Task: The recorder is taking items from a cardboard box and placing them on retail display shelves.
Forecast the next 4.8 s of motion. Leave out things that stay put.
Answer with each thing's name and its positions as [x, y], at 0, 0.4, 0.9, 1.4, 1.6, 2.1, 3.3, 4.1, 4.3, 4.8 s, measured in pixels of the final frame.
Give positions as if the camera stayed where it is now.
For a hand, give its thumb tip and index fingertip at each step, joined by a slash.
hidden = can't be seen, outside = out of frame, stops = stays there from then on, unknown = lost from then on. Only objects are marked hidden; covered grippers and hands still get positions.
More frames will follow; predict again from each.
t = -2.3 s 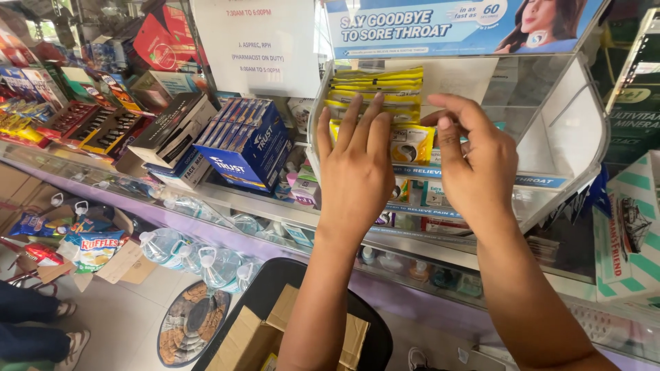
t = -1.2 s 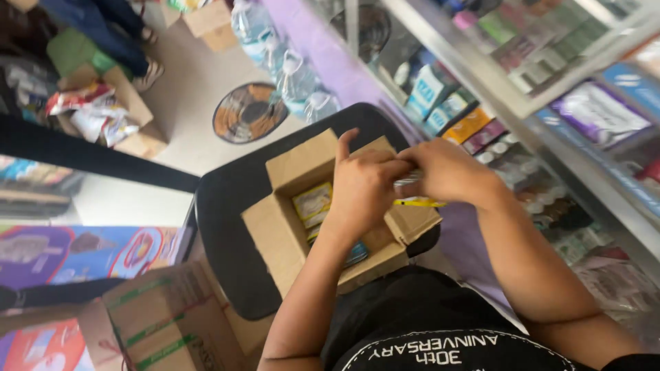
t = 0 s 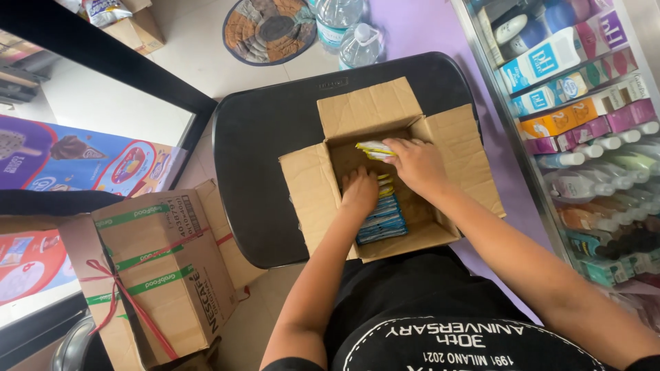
bunch of yellow lozenge packets: [378, 150] [352, 172] [373, 171] [390, 178] [390, 178] hidden hidden hidden hidden hidden
left hand: [374, 185]/[370, 178] [375, 195]/[366, 175] [393, 192]/[370, 157] [391, 190]/[368, 151] [419, 191]/[413, 126] unknown
right hand: [386, 158]/[386, 141] [368, 176]/[354, 163] [382, 173]/[381, 162] [393, 185]/[394, 154] [427, 187]/[423, 159] unknown

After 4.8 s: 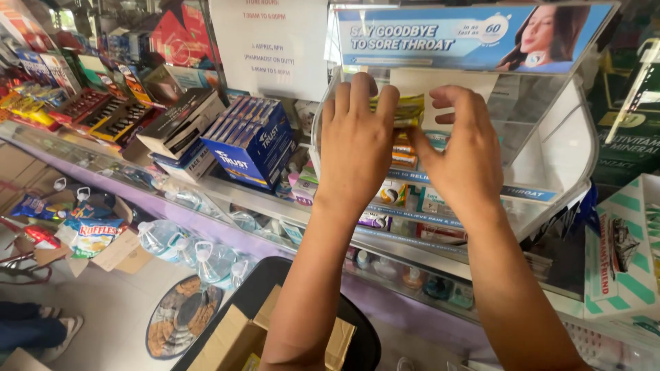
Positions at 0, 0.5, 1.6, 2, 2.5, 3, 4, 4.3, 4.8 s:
bunch of yellow lozenge packets: [397, 111] [390, 109] [392, 109] [374, 156] [242, 317] [288, 347] [306, 350] [273, 335] [251, 363]
left hand: [391, 123]/[387, 99] [382, 128]/[384, 113] [392, 115]/[392, 99] [340, 175]/[347, 144] [236, 324]/[227, 309] [255, 340]/[269, 345] [281, 339]/[266, 342] [281, 352]/[270, 358] [295, 364]/[268, 362]
right hand: [414, 136]/[436, 92] [427, 135]/[429, 98] [415, 136]/[427, 96] [382, 186]/[406, 149] [256, 340]/[239, 303] [296, 348]/[293, 333] [319, 342]/[310, 336] [278, 332]/[278, 319] [264, 364]/[257, 350]

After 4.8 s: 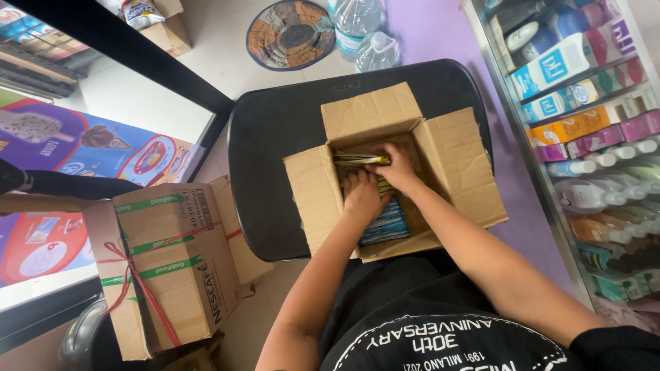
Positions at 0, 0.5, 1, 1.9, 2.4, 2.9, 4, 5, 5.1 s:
bunch of yellow lozenge packets: hidden hidden hidden hidden outside outside outside [412, 159] [414, 158]
left hand: [393, 196]/[369, 169] [389, 189]/[366, 162] [387, 178]/[367, 151] unknown
right hand: [369, 170]/[372, 154] [383, 155]/[380, 145] [389, 158]/[391, 150] unknown

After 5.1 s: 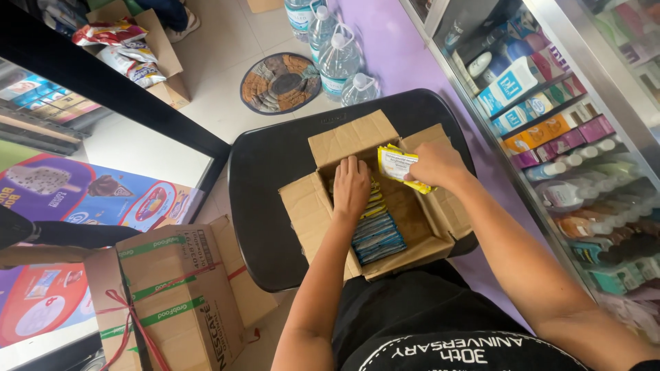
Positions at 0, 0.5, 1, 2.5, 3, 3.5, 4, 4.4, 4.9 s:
bunch of yellow lozenge packets: [402, 168] [370, 159] [339, 183] stops
left hand: [368, 170]/[361, 163] [380, 181]/[360, 182] [374, 206]/[360, 186] [443, 178]/[446, 147] outside outside outside outside outside
right hand: [407, 180]/[421, 168] [383, 172]/[383, 152] [350, 184]/[345, 175] [427, 167]/[423, 158] outside outside outside outside outside

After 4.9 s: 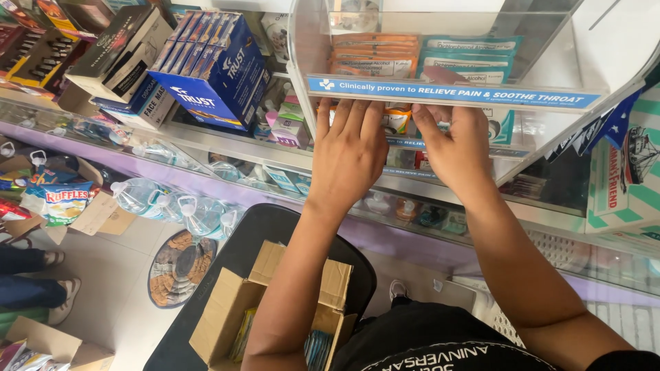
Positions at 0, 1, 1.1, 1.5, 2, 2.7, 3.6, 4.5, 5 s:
bunch of orange lozenge packets: [379, 117] [352, 187] [327, 216] hidden hidden [309, 281] hidden [301, 303] [304, 300]
bunch of orange lozenge packets: hidden [355, 124] [355, 124] [355, 124] [355, 124] [355, 124] [355, 124] [346, 82] [337, 88]
left hand: [379, 134]/[377, 95] [336, 194]/[326, 173] [313, 227]/[304, 208] [308, 300]/[292, 295] [315, 299]/[310, 304] [329, 280]/[315, 289] [324, 290]/[283, 296] [323, 299]/[285, 295] [317, 294]/[298, 293]
right hand: [414, 103]/[426, 75] [387, 185]/[360, 175] [355, 216]/[329, 204] [302, 298]/[298, 295] [293, 301]/[292, 299] [287, 270]/[274, 264] [365, 106]/[399, 48] [361, 119]/[383, 67] [354, 120]/[373, 74]

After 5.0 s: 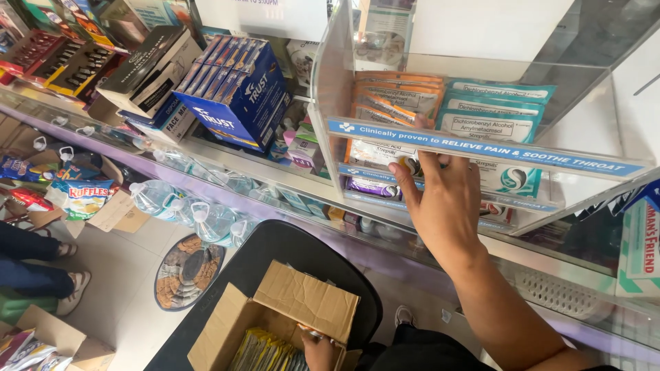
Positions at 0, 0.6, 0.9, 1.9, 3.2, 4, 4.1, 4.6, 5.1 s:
bunch of orange lozenge packets: [311, 332] [310, 331] [311, 331] hidden [312, 329] [315, 356] [314, 357] [318, 370] [276, 348]
bunch of orange lozenge packets: [384, 144] [379, 150] [378, 161] outside outside [304, 359] [305, 356] [312, 366] [264, 347]
left hand: [325, 327]/[306, 323] [325, 329]/[311, 325] [327, 331]/[312, 326] [315, 319]/[323, 320] [298, 321]/[314, 318] [288, 360]/[311, 347] [286, 363]/[313, 346] outside/[304, 370] [261, 326]/[266, 316]
right hand: [390, 166]/[417, 118] [390, 158]/[409, 117] [384, 161]/[409, 121] outside [309, 335]/[309, 349] [292, 357]/[285, 354] [288, 354]/[287, 344] [300, 353]/[304, 349] [273, 297]/[264, 282]

